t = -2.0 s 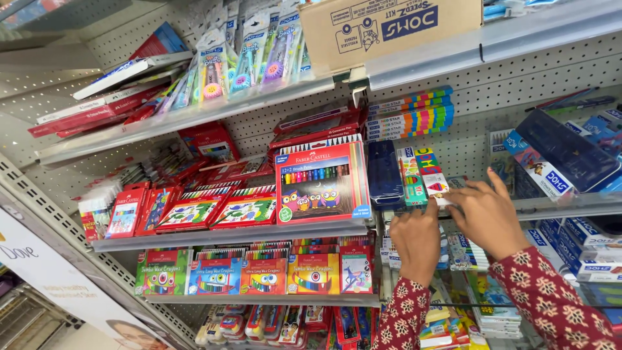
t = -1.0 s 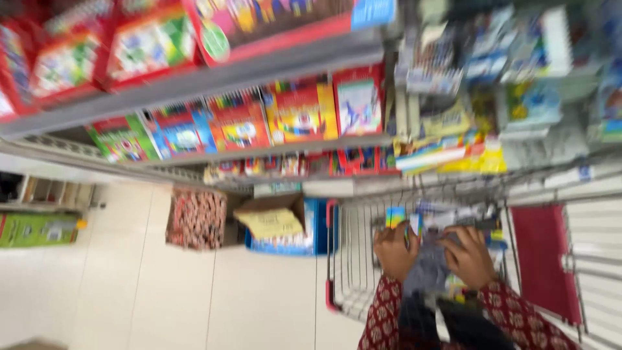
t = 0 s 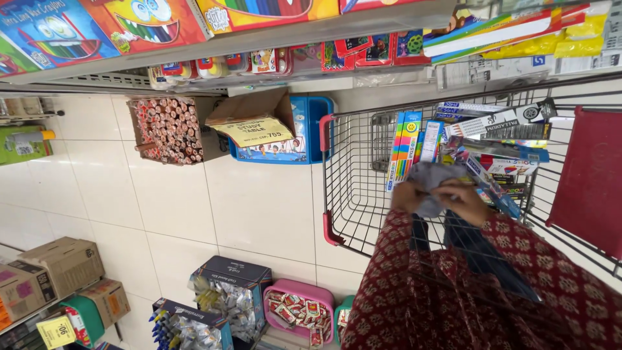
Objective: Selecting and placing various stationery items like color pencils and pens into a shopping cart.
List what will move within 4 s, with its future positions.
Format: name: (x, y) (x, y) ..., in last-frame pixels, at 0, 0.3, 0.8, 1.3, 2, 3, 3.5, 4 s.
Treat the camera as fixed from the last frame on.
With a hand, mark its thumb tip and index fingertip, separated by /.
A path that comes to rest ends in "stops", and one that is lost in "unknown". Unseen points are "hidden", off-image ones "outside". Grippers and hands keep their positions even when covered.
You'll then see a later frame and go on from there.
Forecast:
gray cloth: (434, 185) (397, 174) (399, 170) (400, 170) (441, 211) (444, 181) (502, 211) (487, 232)
multicolored Neo Star pencil box: (404, 150) (404, 150) (404, 150) (405, 145) (550, 309) (550, 288) outside outside
left hand: (422, 192)/(422, 191) (386, 173)/(375, 161) (407, 171)/(385, 161) (407, 168)/(394, 159) (458, 197)/(446, 184) (470, 160)/(457, 138) (504, 238)/(521, 196) (497, 246)/(503, 226)
right hand: (439, 200)/(437, 189) (431, 220)/(427, 216) (457, 227)/(453, 220) (453, 217)/(448, 211) (495, 178)/(479, 167) (493, 198)/(481, 171) outside/(562, 135) (576, 151)/(548, 137)

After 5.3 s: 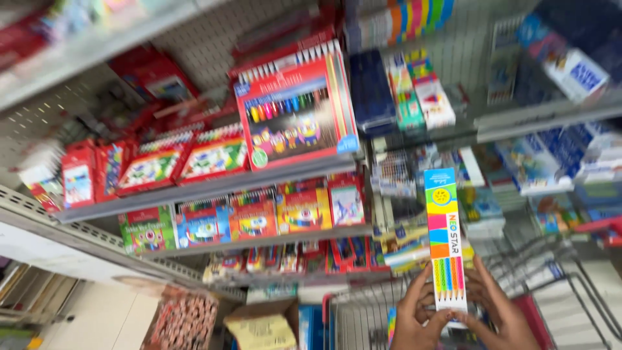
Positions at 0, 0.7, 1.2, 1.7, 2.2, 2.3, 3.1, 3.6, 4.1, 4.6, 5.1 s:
gray cloth: hidden hidden hidden hidden outside outside outside outside outside outside (444, 331)
multicolored Neo Star pencil box: (445, 240) (455, 99) (446, 100) (457, 88) hidden hidden hidden hidden hidden hidden hidden
multicolored Neo Star pencil box: outside outside outside outside outside outside outside (397, 337) (431, 344) (439, 345) outside
left hand: (456, 310)/(431, 263) (476, 130)/(456, 108) (456, 118)/(448, 111) (471, 146)/(468, 126) (413, 316)/(409, 325) (408, 340)/(405, 349) outside outside outside outside outside
right hand: (464, 310)/(476, 260) (481, 161)/(481, 129) (462, 124)/(464, 109) (487, 117)/(489, 99) (450, 333)/(446, 325) outside outside outside outside outside outside

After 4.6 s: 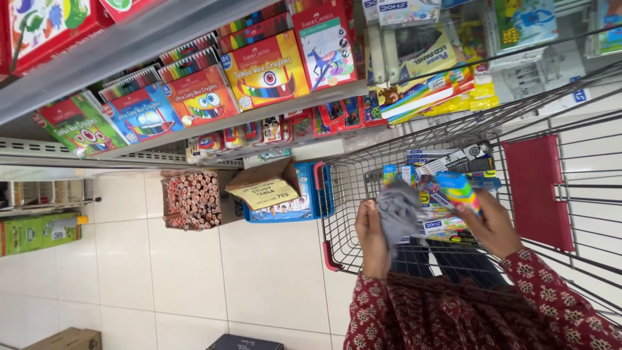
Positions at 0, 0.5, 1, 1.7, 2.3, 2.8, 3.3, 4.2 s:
gray cloth: (398, 212) (450, 164) (408, 201) (450, 238) (437, 220) (432, 226) (421, 213) (421, 213)
multicolored Neo Star pencil box: (459, 193) (465, 237) (458, 217) (480, 182) (467, 170) (473, 183) (475, 179) outside
left hand: (381, 204)/(391, 209) (441, 191)/(437, 197) (383, 182)/(389, 183) (468, 243)/(453, 211) (455, 226)/(437, 204) (450, 230)/(440, 219) (467, 210)/(449, 181) outside
right hand: (460, 208)/(460, 194) (451, 231)/(453, 208) (458, 220)/(452, 202) (503, 162)/(476, 152) (468, 173)/(453, 171) (478, 180)/(461, 181) (474, 179)/(471, 162) (543, 20)/outside

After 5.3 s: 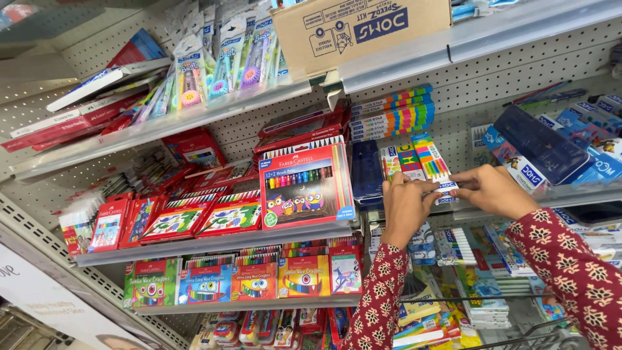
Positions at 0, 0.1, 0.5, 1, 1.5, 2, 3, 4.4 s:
multicolored Neo Star pencil box: (434, 163) (435, 164) (439, 178) stops
left hand: (442, 194)/(437, 185) (442, 195)/(438, 186) (441, 206)/(439, 189) outside/(427, 349) outside outside outside outside
right hand: (454, 193)/(453, 176) (455, 194)/(454, 177) (454, 204)/(452, 182) outside outside outside outside outside

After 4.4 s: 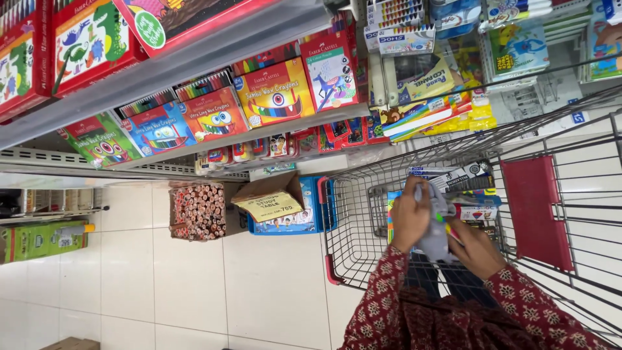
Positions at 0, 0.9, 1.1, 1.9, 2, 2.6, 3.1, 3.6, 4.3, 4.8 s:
gray cloth: (433, 224) (460, 241) (454, 236) (447, 226) (434, 223) hidden hidden hidden hidden (416, 223)
multicolored Neo Star pencil box: (442, 220) (489, 189) (490, 188) (488, 181) (487, 183) (468, 130) outside outside outside outside
left hand: (427, 191)/(424, 184) (482, 267)/(475, 230) (473, 264)/(468, 228) (475, 262)/(469, 245) (465, 254)/(453, 246) (463, 189)/(444, 148) outside outside outside (420, 119)/(422, 106)
right hand: (448, 238)/(448, 220) (517, 163)/(488, 159) (513, 161)/(481, 163) (497, 179)/(475, 182) (494, 181)/(474, 184) (463, 203)/(512, 136) (515, 65)/outside outside outside (454, 147)/(456, 132)

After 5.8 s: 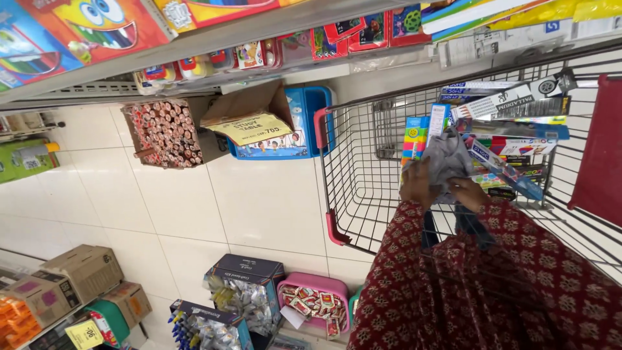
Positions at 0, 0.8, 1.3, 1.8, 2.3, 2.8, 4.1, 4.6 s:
gray cloth: (447, 163) (417, 164) (425, 166) (436, 176) (433, 178) (482, 181) (481, 200) (477, 107)
multicolored Neo Star pencil box: (414, 141) (414, 141) (414, 141) (434, 142) (523, 131) (500, 182) (582, 144) (502, 184)
left hand: (440, 189)/(427, 158) (417, 159)/(391, 157) (420, 159)/(405, 155) (429, 170)/(429, 157) (399, 162)/(390, 142) (489, 169)/(471, 150) (494, 214)/(496, 199) (494, 118)/(489, 95)
right hand: (448, 189)/(446, 180) (462, 191)/(457, 186) (457, 191)/(455, 185) (463, 170)/(457, 155) (510, 161)/(503, 142) (493, 190)/(494, 175) (601, 129)/(562, 112) (515, 168)/(501, 158)

